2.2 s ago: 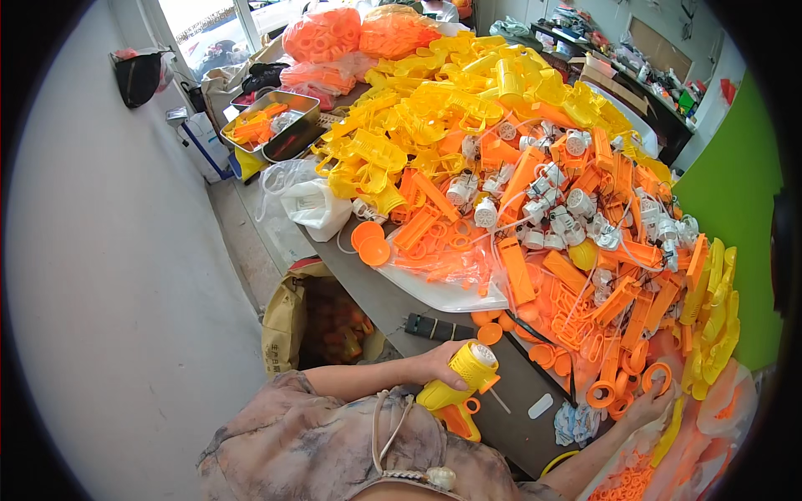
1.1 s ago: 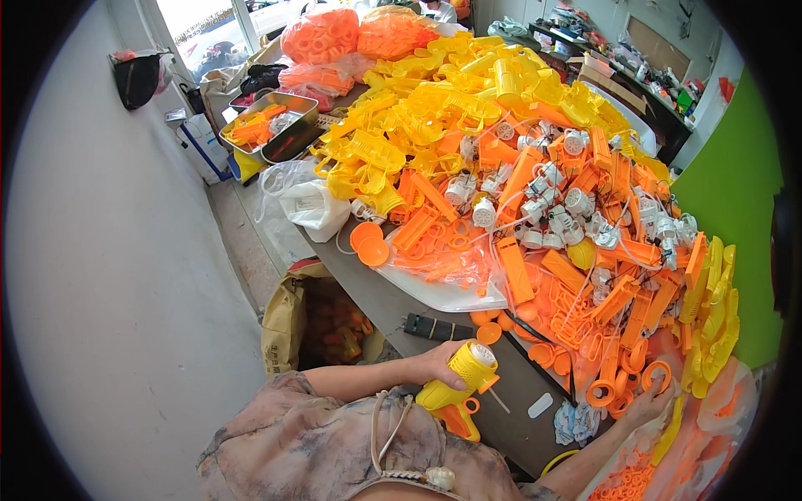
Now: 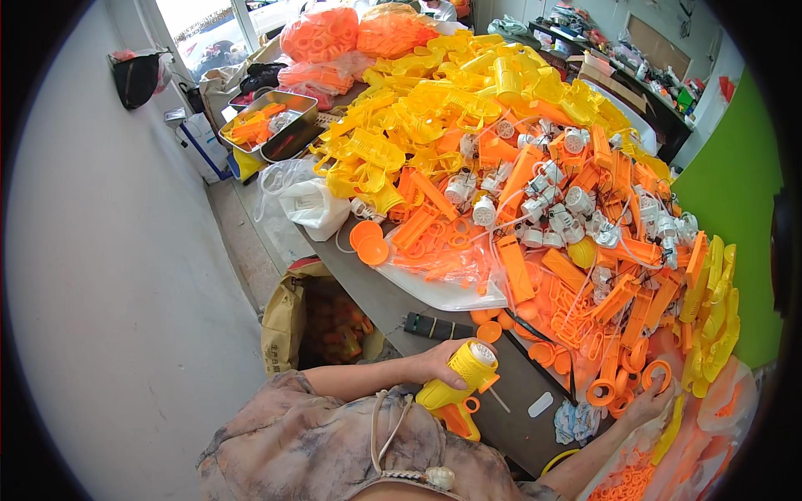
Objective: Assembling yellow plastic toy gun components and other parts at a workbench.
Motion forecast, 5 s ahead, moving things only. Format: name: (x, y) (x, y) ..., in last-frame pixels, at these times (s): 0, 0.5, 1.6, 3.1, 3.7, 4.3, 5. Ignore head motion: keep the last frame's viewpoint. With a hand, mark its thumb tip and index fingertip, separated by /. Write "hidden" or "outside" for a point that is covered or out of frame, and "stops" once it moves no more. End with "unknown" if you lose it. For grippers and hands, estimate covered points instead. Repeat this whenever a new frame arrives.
yellow toy gun: (456, 382) hidden (458, 386) (486, 384) (476, 392) (460, 403) (456, 407)
orange nozzle ring: (657, 376) (656, 377) (628, 370) (522, 363) (514, 373) (494, 389) (489, 391)
right hand: (664, 378)/(668, 373) (665, 377)/(669, 374) (640, 364)/(634, 360) (508, 382)/(528, 346) (509, 404)/(511, 350) (498, 419)/(486, 372) (493, 415)/(481, 373)

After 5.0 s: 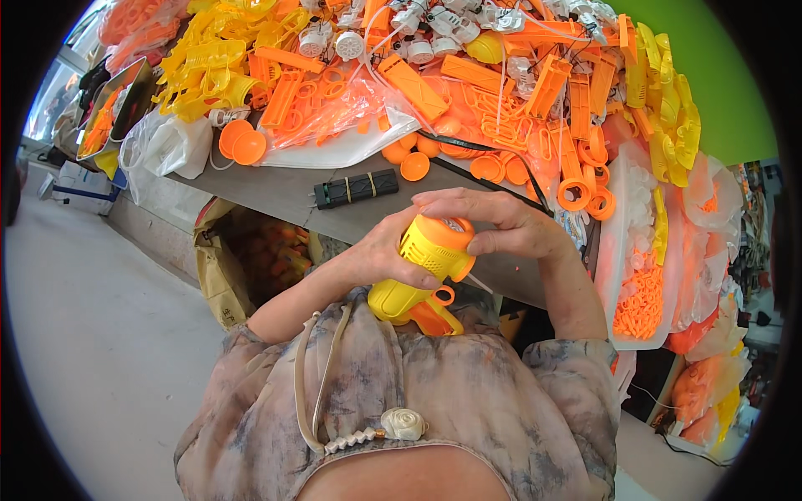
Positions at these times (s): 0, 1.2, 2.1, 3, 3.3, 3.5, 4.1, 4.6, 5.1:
yellow toy gun: (420, 267) (414, 264) (411, 270) (412, 267) (422, 257) (429, 260) (425, 222) (428, 239) (429, 238)
orange nozzle ring: (446, 229) (431, 217) (429, 227) (430, 230) (442, 214) (444, 206) (499, 222) (491, 247) (490, 236)
left hand: (437, 285)/(453, 222) (439, 273)/(438, 209) (436, 286)/(434, 207) (432, 281)/(432, 214) (447, 274)/(444, 195) (446, 286)/(446, 211) (401, 234)/(399, 190) (409, 233)/(409, 202) (367, 137)/(365, 132)
right hand: (467, 257)/(426, 213) (448, 233)/(431, 205) (443, 247)/(432, 219) (432, 264)/(443, 229) (454, 228)/(449, 182) (441, 217)/(435, 194) (494, 223)/(488, 191) (495, 244)/(479, 218) (495, 226)/(478, 211)

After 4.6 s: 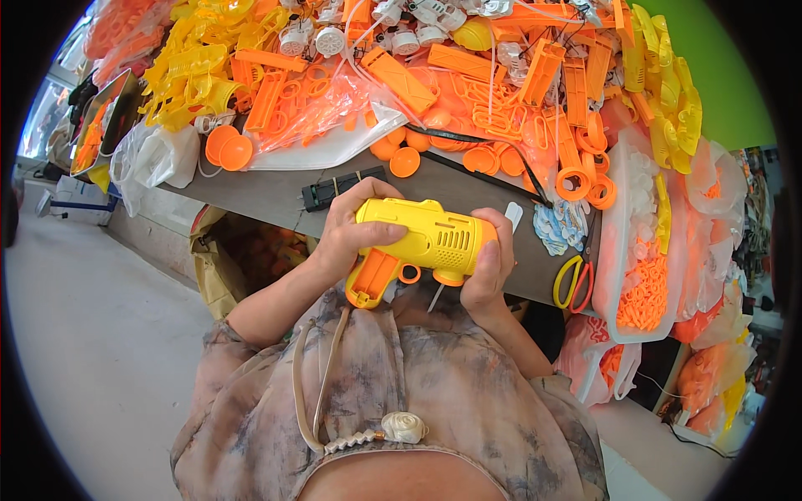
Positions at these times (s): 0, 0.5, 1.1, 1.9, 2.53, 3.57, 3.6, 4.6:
yellow toy gun: (421, 238) (423, 236) (418, 237) (415, 236) (422, 233) (420, 226) (419, 227) (450, 220)
orange nozzle ring: (487, 244) (487, 232) (479, 231) (475, 219) (472, 222) (476, 216) (475, 217) (507, 220)
orange top trim piece: hidden hidden (346, 111) (406, 195) (414, 205) (417, 198) (416, 200) (450, 192)
left hand: (400, 234)/(400, 200) (355, 135)/(353, 129) (346, 121)/(340, 115) (407, 200)/(417, 193) (418, 258)/(419, 189) (416, 257)/(398, 198) (417, 257)/(398, 199) (248, 151)/(230, 147)
right hand: (491, 241)/(474, 213) (492, 222)/(473, 206) (481, 223)/(465, 208) (470, 215)/(458, 191) (468, 212)/(455, 201) (486, 203)/(465, 194) (486, 204)/(466, 194) (519, 211)/(498, 199)

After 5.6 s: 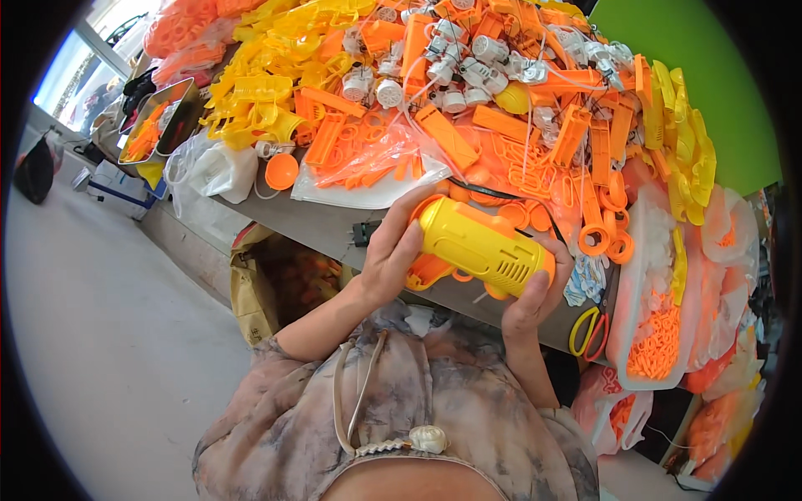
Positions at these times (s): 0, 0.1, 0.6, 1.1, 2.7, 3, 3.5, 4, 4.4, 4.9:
yellow toy gun: (476, 247) (478, 254) (471, 285) (451, 339) (477, 264) (479, 271) (479, 270) (478, 271) (482, 269) (486, 269)
orange nozzle ring: (545, 268) (545, 275) (534, 301) (516, 348) (526, 272) (526, 280) (524, 286) (525, 283) (526, 283) (530, 278)
orange top trim piece: (489, 218) (489, 226) (476, 258) (452, 330) (479, 236) (481, 246) (477, 246) (481, 246) (483, 245) (487, 243)
large orange dome cap: (420, 218) (417, 226) (419, 269) (395, 329) (438, 247) (442, 259) (441, 261) (441, 259) (443, 259) (453, 255)
small orange round cap: (448, 213) (448, 213) (448, 213) (448, 213) (448, 213) (448, 213) (448, 213) (453, 218) (467, 220) (467, 220)
left hand: (421, 222)/(435, 190) (429, 241)/(433, 196) (447, 285)/(450, 228) (427, 254)/(475, 275) (456, 260)/(449, 227) (461, 283)/(453, 237) (464, 285)/(454, 238) (467, 286)/(455, 237) stops
right hand: (542, 273)/(545, 241) (541, 280)/(544, 246) (529, 310)/(532, 273) (501, 358)/(510, 319) (524, 269)/(521, 250) (520, 279)/(525, 260) (487, 225)/(484, 212) (463, 230)/(462, 222) (497, 239)/(494, 231) unknown

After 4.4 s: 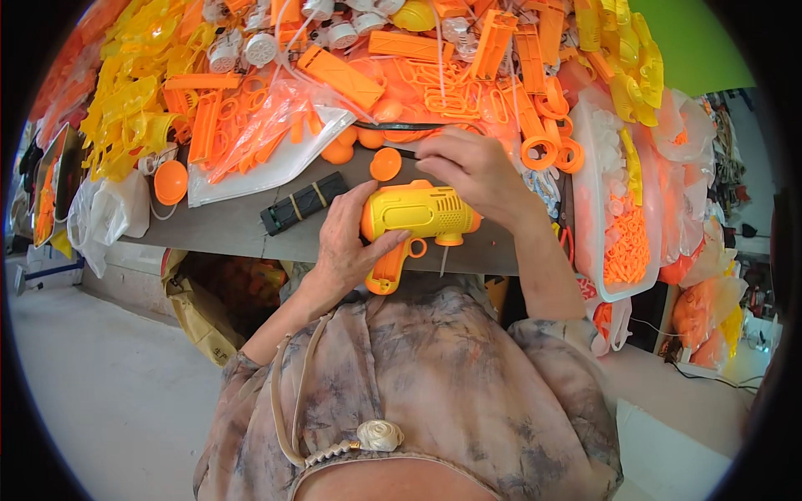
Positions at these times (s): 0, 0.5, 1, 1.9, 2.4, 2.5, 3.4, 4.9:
orange nozzle ring: (472, 215) (474, 208) (477, 209) (477, 208) (478, 203) (472, 204) (481, 201) (479, 203)
orange oval trim loop: hidden hidden hidden hidden hidden hidden (449, 96) (405, 217)
left hand: (403, 235)/(375, 186) (403, 228)/(377, 181) (405, 230)/(379, 184) (406, 228)/(379, 184) (409, 222)/(380, 176) (403, 229)/(375, 181) (408, 235)/(384, 180) (395, 221)/(392, 196)

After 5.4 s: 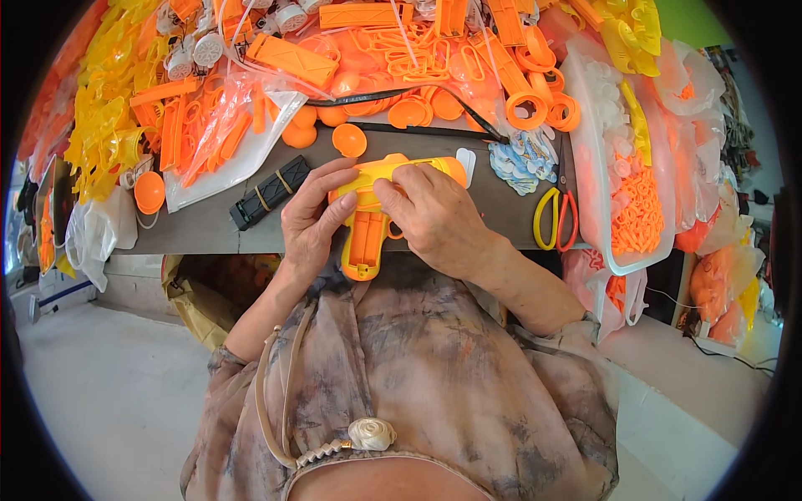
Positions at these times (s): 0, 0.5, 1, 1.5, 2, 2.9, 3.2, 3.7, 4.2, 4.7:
yellow toy gun: (388, 183) (391, 191) (401, 199) (380, 198) (380, 198) (380, 198) (380, 198) (380, 198) (377, 194) (371, 197)
orange nozzle ring: (456, 173) (452, 185) (456, 190) hidden hidden hidden hidden hidden hidden hidden
oval sticker with white backing: (466, 163) (466, 168) (479, 165) (477, 162) (405, 156) (391, 202) (386, 200) (431, 171) (387, 198) (380, 201)
oval sticker with white backing: hidden hidden hidden hidden hidden (333, 140) (367, 156) (330, 185) (356, 245) (360, 245)
left hand: (353, 199)/(357, 175) (347, 199)/(342, 167) (369, 212)/(354, 172) (456, 204)/(451, 155) (399, 186)/(401, 183) (341, 168)/(350, 168) (364, 178)/(354, 183) (330, 193)/(317, 191) (342, 240)/(338, 237) (343, 241)/(338, 237)
right hand: (394, 212)/(383, 185) (482, 165)/(489, 146) (474, 172)/(484, 160) (471, 166)/(483, 132) (416, 173)/(427, 107) (421, 211)/(424, 215) (411, 209)/(411, 203) (448, 184)/(457, 163) (413, 202)/(404, 173) (396, 211)/(386, 177)

